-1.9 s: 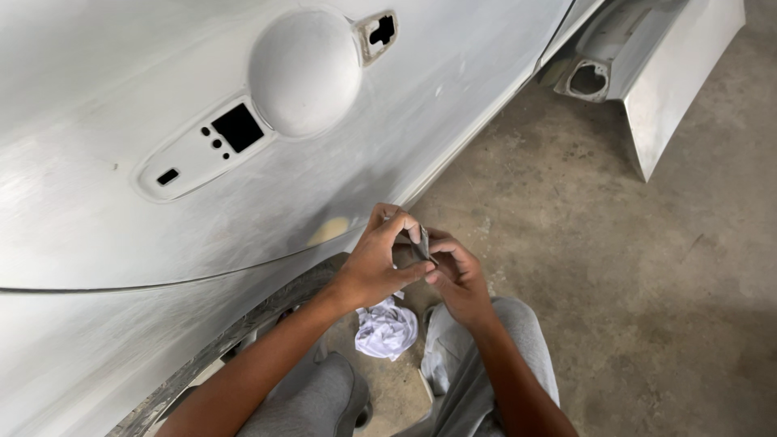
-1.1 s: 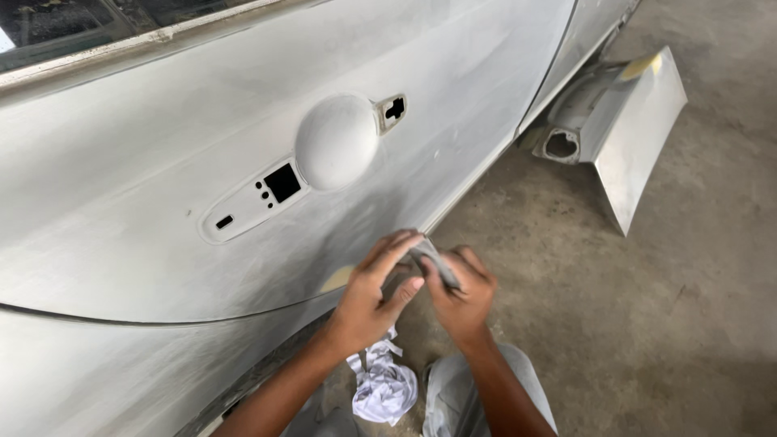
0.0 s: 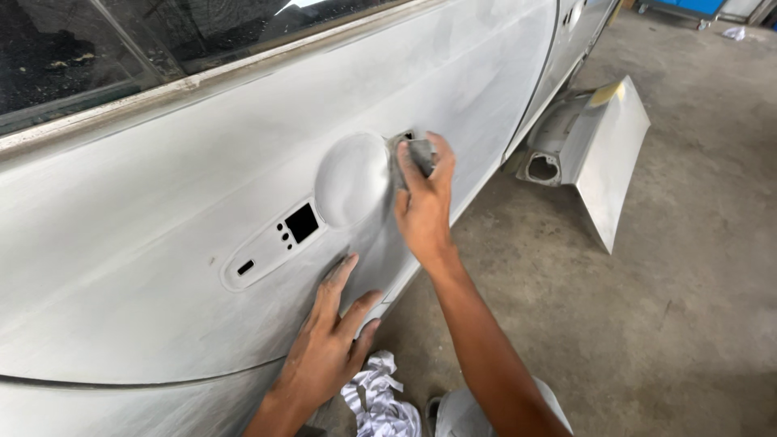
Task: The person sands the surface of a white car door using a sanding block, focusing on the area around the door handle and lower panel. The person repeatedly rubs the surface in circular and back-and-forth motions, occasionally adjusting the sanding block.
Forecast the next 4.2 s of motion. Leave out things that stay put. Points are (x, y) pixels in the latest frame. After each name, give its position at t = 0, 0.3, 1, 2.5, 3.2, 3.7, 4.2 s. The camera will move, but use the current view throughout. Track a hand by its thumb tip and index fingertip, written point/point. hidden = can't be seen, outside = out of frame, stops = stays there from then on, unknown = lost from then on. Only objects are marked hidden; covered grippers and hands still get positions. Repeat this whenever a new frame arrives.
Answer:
folded gray sandpaper pad: (415, 163) (421, 168) (441, 150) (419, 154) (420, 151) (431, 145) (458, 166)
left hand: (378, 326)/(380, 297) (381, 331)/(380, 307) (388, 337)/(386, 311) (389, 329)/(387, 308) (370, 336)/(396, 303) (370, 338)/(397, 300) (364, 335)/(399, 298)
right hand: (405, 185)/(399, 145) (416, 179)/(407, 145) (437, 175)/(418, 136) (425, 161)/(419, 133) (428, 159)/(422, 131) (441, 148)/(436, 131) (449, 163)/(447, 141)

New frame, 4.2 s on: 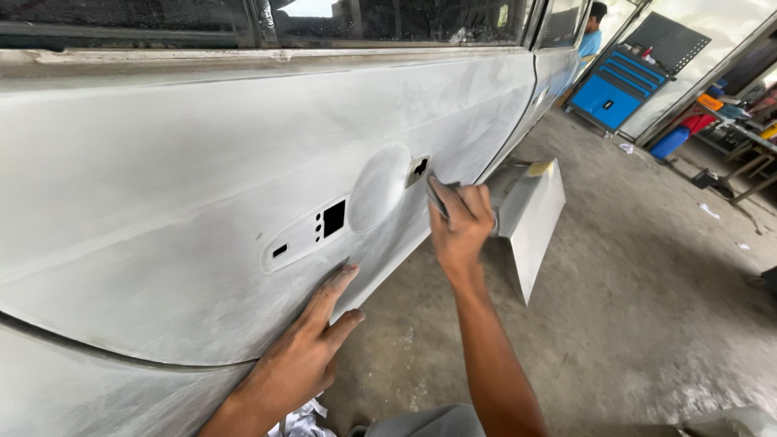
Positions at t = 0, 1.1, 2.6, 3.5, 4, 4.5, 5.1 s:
folded gray sandpaper pad: (441, 199) (425, 184) (410, 190) (410, 184) (452, 248) (414, 316) (399, 316)
left hand: (318, 349)/(361, 315) (322, 357)/(360, 328) (309, 363)/(344, 333) (310, 352)/(344, 326) (357, 331)/(366, 289) (397, 305)/(390, 278) (401, 325)/(400, 315)
right hand: (432, 194)/(436, 174) (424, 180)/(423, 162) (411, 199)/(406, 171) (417, 205)/(412, 167) (449, 244)/(452, 229) (410, 319)/(409, 313) (405, 331)/(421, 303)

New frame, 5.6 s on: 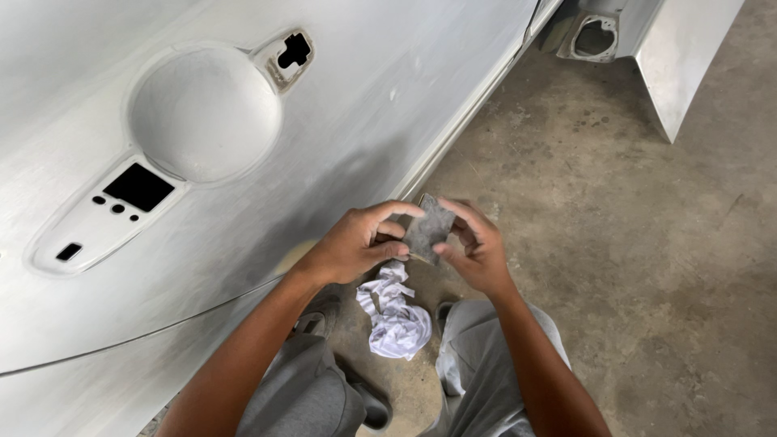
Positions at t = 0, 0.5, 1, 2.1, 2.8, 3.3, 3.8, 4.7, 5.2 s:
folded gray sandpaper pad: (429, 228) (414, 253) (421, 252) (417, 258) (364, 223) (397, 218) (339, 188) (294, 37) (279, 58)
left hand: (411, 253)/(421, 214) (394, 278)/(404, 236) (406, 261)/(407, 245) (417, 279)/(420, 246) (373, 218)/(369, 183) (395, 224)/(384, 197) (354, 197)/(345, 153) (250, 51)/(266, 10) unknown
right hand: (433, 247)/(442, 198) (420, 259)/(426, 225) (435, 249)/(438, 234) (429, 259)/(440, 262) (405, 254)/(401, 223) (412, 241)/(408, 238) (413, 237)/(407, 233) (401, 247)/(400, 245) (389, 260)/(389, 253)

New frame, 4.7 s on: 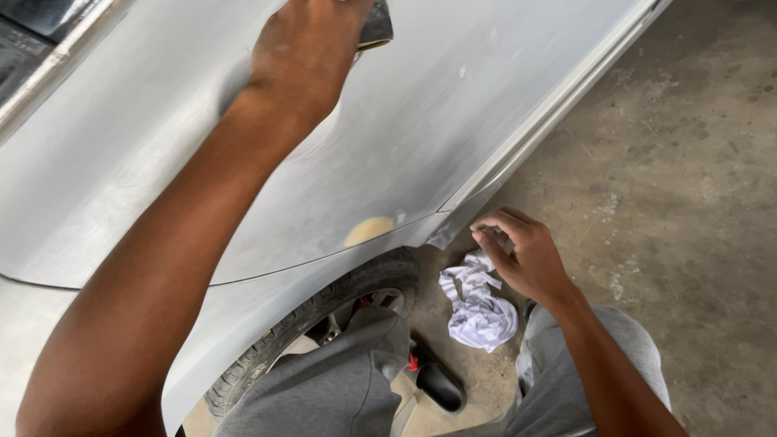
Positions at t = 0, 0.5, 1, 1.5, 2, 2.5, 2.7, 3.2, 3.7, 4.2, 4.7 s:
folded gray sandpaper pad: (375, 24) (359, 47) (342, 71) (477, 221) (513, 214) (512, 192) (533, 216) (483, 46) (553, 26) (611, 1) outside
right hand: (477, 233)/(476, 231) (463, 245)/(464, 239) (462, 257)/(462, 246) (484, 230)/(479, 205) (573, 209)/(510, 187) (576, 223)/(517, 212) (533, 234)/(532, 197) (465, 37)/(476, 25) outside outside outside

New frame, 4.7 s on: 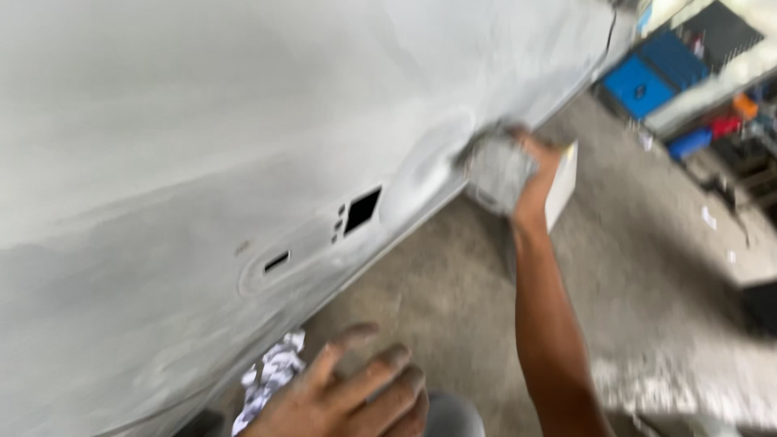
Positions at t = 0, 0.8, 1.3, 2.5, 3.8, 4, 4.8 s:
folded gray sandpaper pad: (499, 170) (482, 183) (497, 173) (516, 162) (435, 193) (446, 175) (464, 265)
left hand: (409, 411)/(403, 405) (421, 385)/(406, 385) (413, 379)/(396, 387) (393, 336)/(375, 326) (326, 344)/(322, 358) (321, 352)/(316, 360) (290, 310)/(282, 314)
right hand: (515, 151)/(503, 139) (504, 157)/(494, 146) (472, 167)/(479, 163) (471, 156)/(506, 122) (422, 174)/(426, 171) (426, 168)/(442, 161) (456, 249)/(457, 243)

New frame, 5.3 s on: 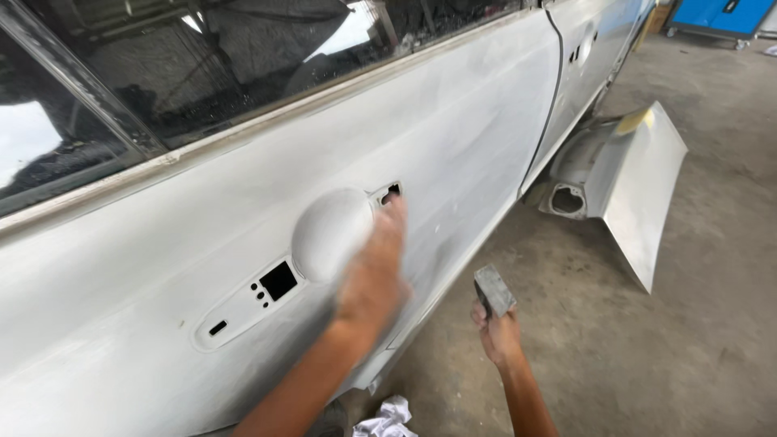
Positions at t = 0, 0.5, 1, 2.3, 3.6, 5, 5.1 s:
folded gray sandpaper pad: (494, 291) (467, 313) (402, 228) (441, 191) (450, 308) (415, 227) (420, 211)
left hand: (408, 312)/(381, 265) (392, 314)/(373, 279) (385, 298)/(380, 289) (417, 300)/(414, 299) (430, 310)/(423, 286) (392, 308)/(382, 307) (390, 308)/(382, 306)
right hand: (488, 276)/(482, 279) (450, 305)/(451, 294) (398, 214)/(415, 202) (436, 190)/(443, 169) (428, 334)/(421, 282) (408, 187)/(417, 198) (411, 183)/(420, 194)

